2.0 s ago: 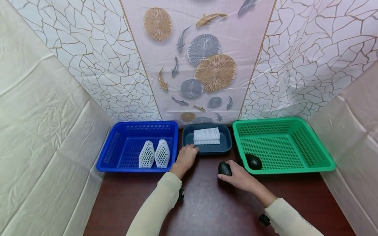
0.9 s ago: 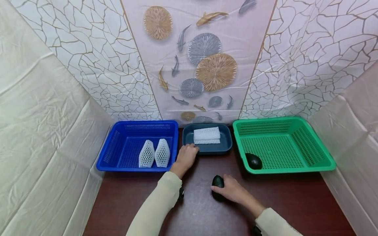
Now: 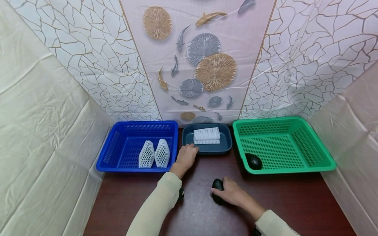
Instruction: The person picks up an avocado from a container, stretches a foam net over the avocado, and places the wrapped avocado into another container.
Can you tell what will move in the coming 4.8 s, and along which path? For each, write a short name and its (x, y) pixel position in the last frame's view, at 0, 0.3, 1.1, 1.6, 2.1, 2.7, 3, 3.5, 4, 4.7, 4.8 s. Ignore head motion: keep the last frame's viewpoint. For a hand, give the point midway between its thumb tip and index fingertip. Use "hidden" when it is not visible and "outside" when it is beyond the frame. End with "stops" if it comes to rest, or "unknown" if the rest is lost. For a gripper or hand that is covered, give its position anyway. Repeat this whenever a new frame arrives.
left hand: (199, 151) (200, 151) (202, 149) (203, 141) (206, 133) (204, 136) stops
right hand: (221, 184) (222, 183) (223, 173) (220, 158) (218, 147) (218, 144) (218, 143) (219, 143) (220, 144) stops

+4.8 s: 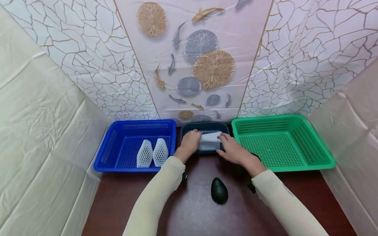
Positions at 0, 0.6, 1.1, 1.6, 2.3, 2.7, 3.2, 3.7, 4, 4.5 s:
white foam net sleeve: (210, 138) (209, 141) (210, 143) (211, 150) (214, 154) (214, 155) (212, 153) (210, 151) stops
left hand: (203, 136) (201, 142) (200, 147) (203, 152) (218, 152) (217, 151) (206, 149) (197, 147) (199, 147) (205, 149)
right hand: (220, 143) (221, 140) (224, 136) (225, 145) (224, 148) (220, 149) (226, 151) (232, 149) (230, 149) (221, 148)

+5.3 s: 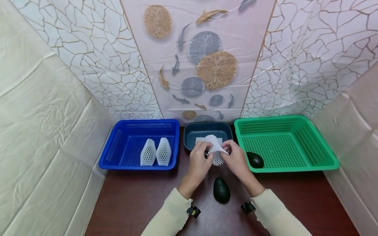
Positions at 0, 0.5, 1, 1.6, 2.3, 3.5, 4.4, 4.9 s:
white foam net sleeve: (215, 149) (214, 150) (213, 151) (214, 149) (217, 154) (216, 164) (218, 169) (218, 171)
left hand: (215, 148) (204, 146) (206, 149) (212, 151) (211, 160) (210, 171) (214, 179) (214, 181)
right hand: (225, 148) (232, 149) (227, 151) (226, 151) (229, 162) (232, 170) (232, 176) (230, 178)

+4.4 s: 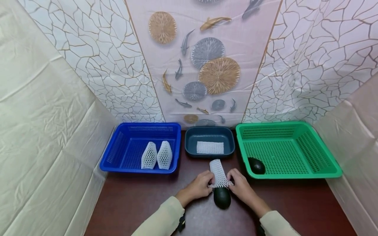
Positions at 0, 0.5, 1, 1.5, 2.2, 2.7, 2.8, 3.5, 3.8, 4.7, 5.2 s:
dark green avocado: (222, 196) (222, 196) (222, 196) (222, 195) (219, 188) (219, 188) (219, 188) (218, 182) (218, 179) stops
left hand: (215, 184) (215, 186) (217, 189) (221, 190) (221, 186) (219, 185) (219, 185) (217, 184) (216, 183) (218, 178) (217, 178)
right hand: (233, 180) (231, 183) (230, 185) (227, 191) (225, 185) (226, 186) (227, 186) (228, 185) (227, 183) (225, 179) (225, 178)

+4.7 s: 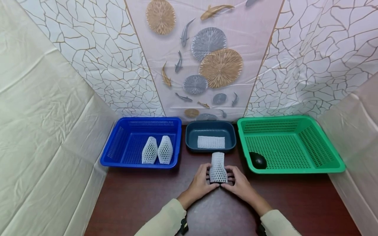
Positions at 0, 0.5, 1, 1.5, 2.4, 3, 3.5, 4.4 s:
dark green avocado: (218, 174) (218, 173) (218, 171) (217, 170) (214, 170) (213, 170) (210, 168) (190, 151)
white foam net sleeve: (218, 168) (218, 168) (218, 168) (217, 168) (214, 169) (213, 169) (210, 167) (190, 150)
left hand: (219, 173) (218, 173) (216, 173) (215, 173) (216, 161) (217, 164) (214, 165) (194, 148)
right hand: (226, 175) (226, 173) (228, 174) (228, 174) (225, 176) (227, 176) (229, 173) (218, 162)

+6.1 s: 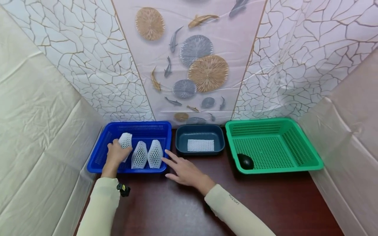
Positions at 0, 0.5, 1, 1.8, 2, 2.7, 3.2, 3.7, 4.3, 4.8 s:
dark green avocado: (125, 145) (125, 151) (126, 155) (128, 155) (128, 154) (127, 154) stops
white foam net sleeve: (125, 144) (125, 150) (126, 154) (128, 154) (128, 154) (127, 154) stops
left hand: (128, 143) (127, 149) (129, 151) (130, 150) (131, 150) (130, 149) (132, 140) (140, 136) (155, 138) (170, 142)
right hand: (167, 166) (166, 169) (167, 169) (168, 170) (168, 170) (168, 170) (171, 169) (183, 167) (207, 159) (221, 156)

